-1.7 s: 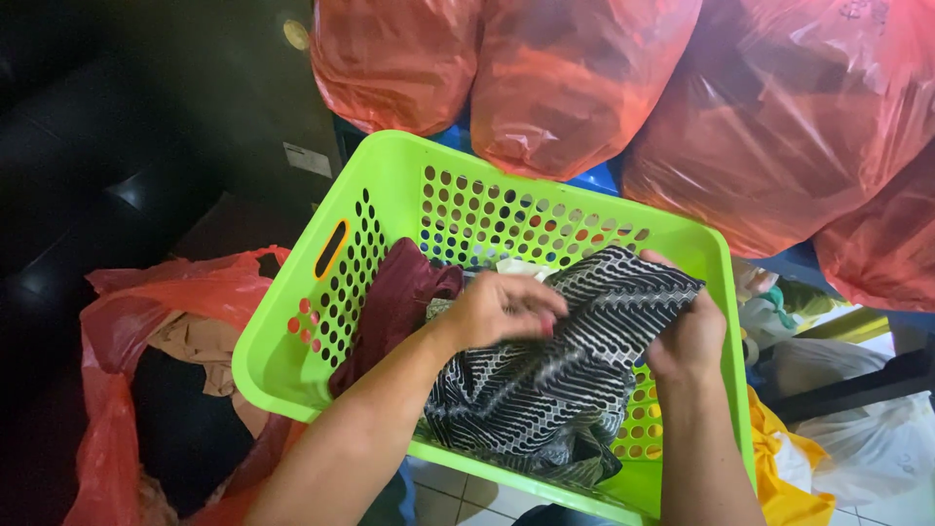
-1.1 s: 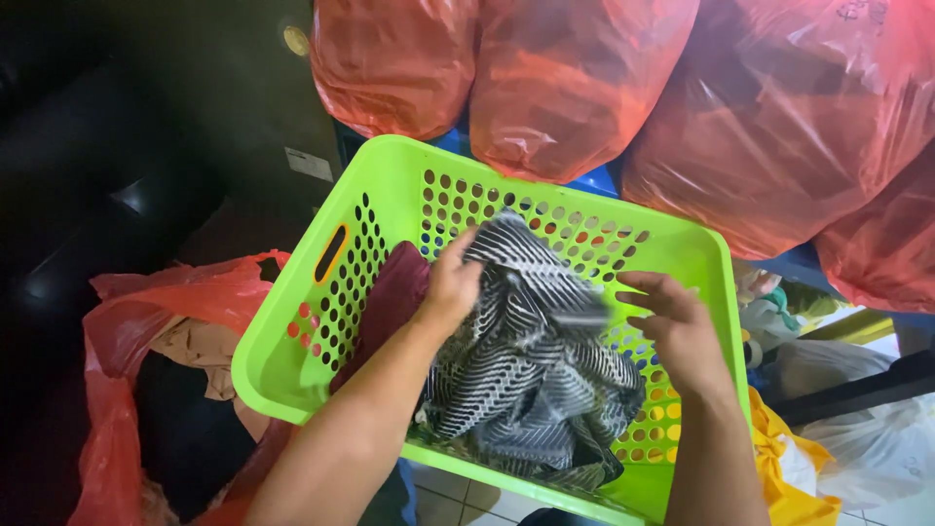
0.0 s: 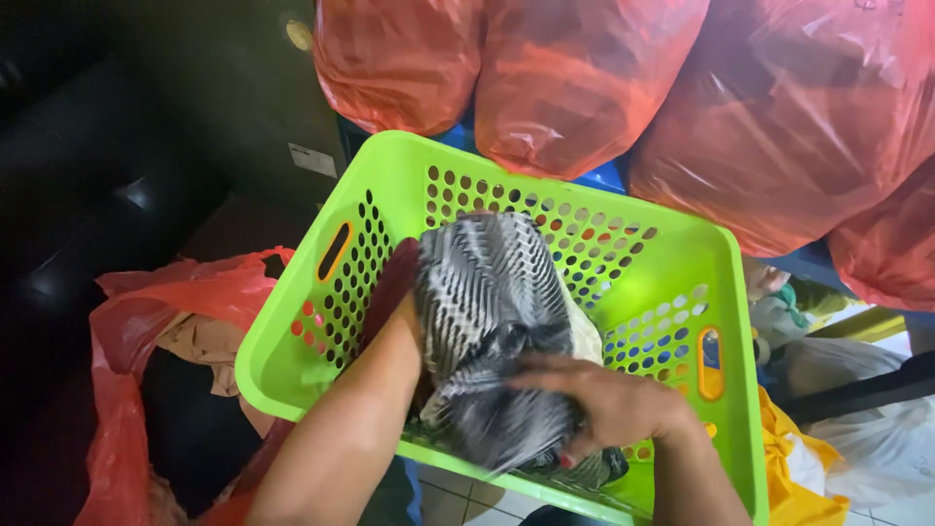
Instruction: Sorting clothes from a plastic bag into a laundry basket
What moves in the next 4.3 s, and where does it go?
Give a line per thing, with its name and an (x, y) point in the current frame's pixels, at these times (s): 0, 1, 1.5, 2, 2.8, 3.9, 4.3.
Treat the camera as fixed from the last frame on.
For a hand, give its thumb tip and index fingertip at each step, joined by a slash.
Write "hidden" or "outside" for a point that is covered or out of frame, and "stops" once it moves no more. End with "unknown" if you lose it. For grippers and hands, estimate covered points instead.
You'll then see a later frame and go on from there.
black and white patterned garment: (494, 336) (535, 364) (504, 351) (518, 372) (536, 367) (516, 317) (515, 309)
left hand: (525, 325)/(532, 290) (582, 392)/(559, 282) (494, 248)/(509, 261) (556, 354)/(537, 353) (555, 321)/(508, 253) (525, 293)/(524, 284) (454, 304)/(455, 272)
right hand: (576, 467)/(504, 384) (622, 293)/(617, 263) (533, 365)/(543, 360) (612, 290)/(605, 294) (657, 290)/(646, 278) (566, 354)/(615, 238) (566, 330)/(578, 292)

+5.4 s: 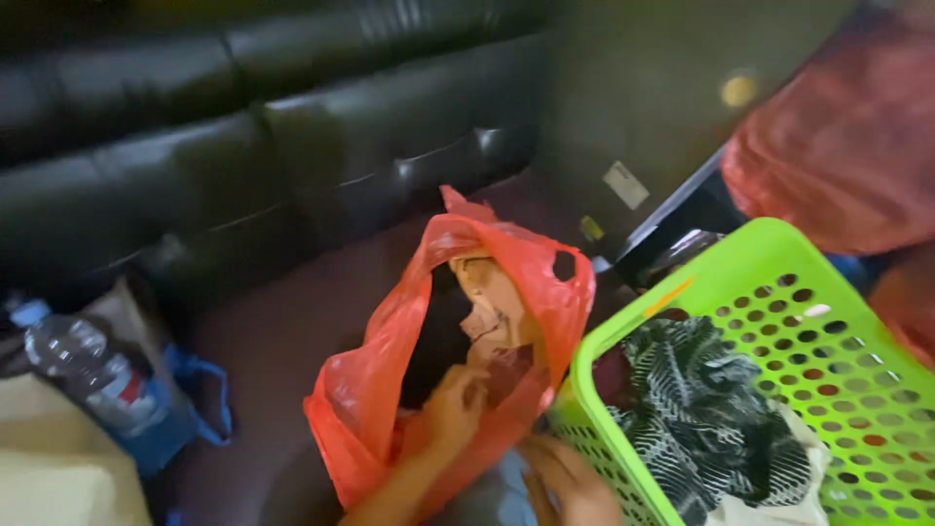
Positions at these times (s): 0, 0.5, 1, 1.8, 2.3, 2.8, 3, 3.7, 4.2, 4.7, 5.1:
tan shirt: (494, 310) (502, 319) (493, 314) (469, 371) outside outside outside outside outside outside outside
left hand: (479, 396)/(486, 377) (459, 390)/(449, 366) (461, 370)/(455, 355) (413, 457)/(454, 438) outside outside outside/(928, 492) outside outside outside/(790, 514) outside/(810, 486)
right hand: (528, 478)/(520, 449) (504, 340)/(518, 300) (511, 320)/(511, 288) (410, 483)/(409, 455) outside outside outside outside outside outside outside

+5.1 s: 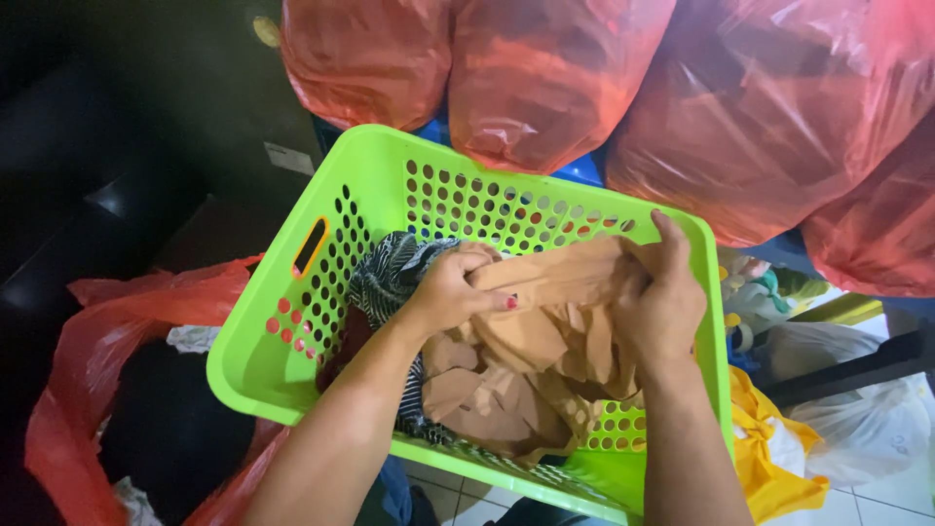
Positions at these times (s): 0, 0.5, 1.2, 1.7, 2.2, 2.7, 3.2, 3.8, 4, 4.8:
tan shirt: (533, 339) (541, 346) (523, 362) (536, 344) (520, 362) (527, 360) (537, 348) (522, 361) (546, 358) (538, 364)
left hand: (514, 307)/(480, 294) (510, 286)/(481, 289) (521, 338)/(524, 286) (475, 255)/(476, 245) (507, 283)/(506, 265) (498, 323)/(512, 251) (480, 283)/(492, 257) (498, 312)/(499, 295) (489, 323)/(494, 311) (513, 332)/(496, 322)
right hand: (633, 261)/(659, 211) (622, 270)/(654, 216) (557, 296)/(571, 287) (615, 262)/(633, 263) (529, 332)/(556, 254) (582, 313)/(566, 298) (618, 289)/(609, 283) (565, 315)/(544, 301) (606, 279)/(600, 275) (539, 318)/(536, 314)

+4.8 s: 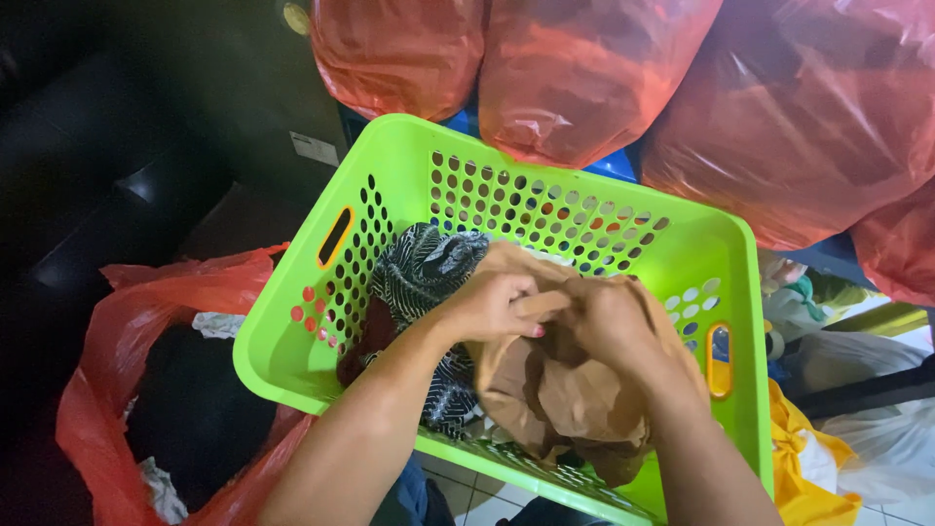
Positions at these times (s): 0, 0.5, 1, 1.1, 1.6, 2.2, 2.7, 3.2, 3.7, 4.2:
tan shirt: (567, 362) (586, 344) (564, 350) (555, 351) (574, 334) (551, 346) (583, 339) (580, 341) (557, 345) (547, 374)
left hand: (542, 328)/(524, 318) (533, 282)/(536, 281) (550, 329)/(545, 294) (540, 359)/(545, 312) (489, 281)/(499, 270) (528, 330)/(523, 297) (514, 266)/(527, 245) (563, 325)/(565, 248) (483, 260)/(488, 254) (537, 323)/(528, 321)
right hand: (569, 316)/(567, 312) (652, 289)/(646, 279) (554, 329)/(550, 296) (587, 318)/(574, 302) (625, 297)/(612, 281) (558, 335)/(554, 307) (648, 284)/(644, 285) (603, 286)/(600, 303) (645, 261)/(644, 286) (532, 341)/(531, 298)

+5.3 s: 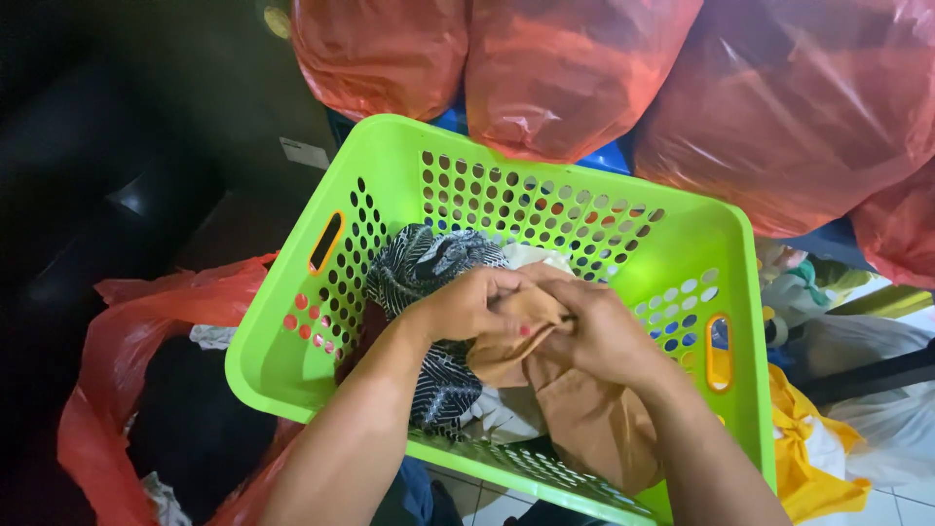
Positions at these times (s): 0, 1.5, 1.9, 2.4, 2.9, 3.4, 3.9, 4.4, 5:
tan shirt: (570, 373) (567, 361) (569, 332) (567, 348) (577, 335) (555, 351) (591, 337) stops
left hand: (531, 336)/(539, 310) (514, 318)/(528, 298) (460, 262)/(470, 272) (508, 315)/(537, 293) (502, 287)/(523, 279) (525, 286)/(539, 288) (506, 284)/(502, 280) (516, 286)/(509, 268) (577, 357)/(568, 323)
right hand: (536, 344)/(532, 292) (617, 260)/(612, 260) (705, 251)/(698, 247) (517, 331)/(525, 251) (685, 243)/(684, 250) (531, 335)/(536, 255) (670, 260)/(663, 249) (643, 288)/(651, 216) (603, 302)/(600, 281)

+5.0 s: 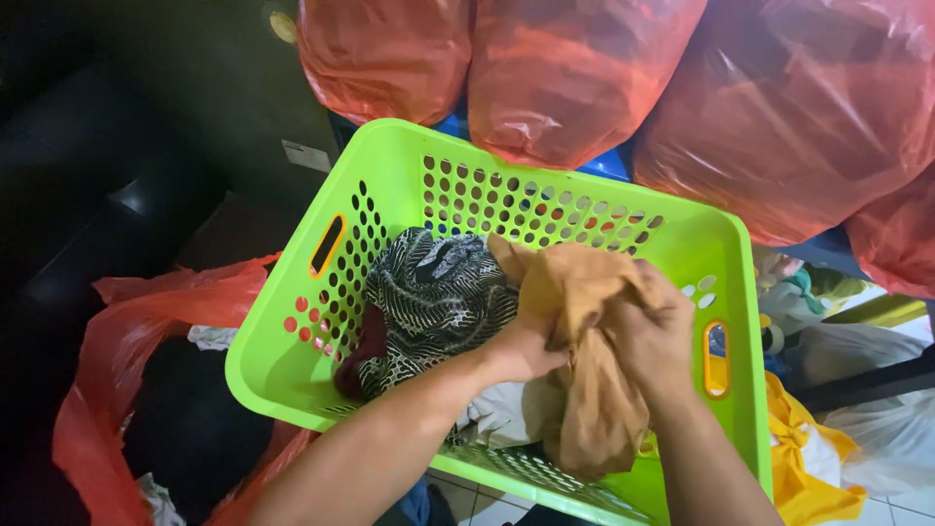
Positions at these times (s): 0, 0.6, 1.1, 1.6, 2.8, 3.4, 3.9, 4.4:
tan shirt: (587, 343) (556, 324) (570, 331) (591, 313) (587, 323) (536, 315) (523, 319) (546, 319)
left hand: (577, 359)/(568, 326) (431, 247)/(450, 247) (530, 311)/(547, 286) (508, 284)/(508, 282) (532, 335)/(521, 258) (451, 249)/(440, 198) (448, 251)/(455, 225) (457, 246)/(461, 237)
right hand: (604, 304)/(601, 283) (626, 375)/(613, 377) (516, 338)/(515, 292) (687, 259)/(683, 249) (656, 292)/(662, 259) (522, 387)/(528, 381) (558, 306)/(575, 248) (670, 256)/(658, 257)

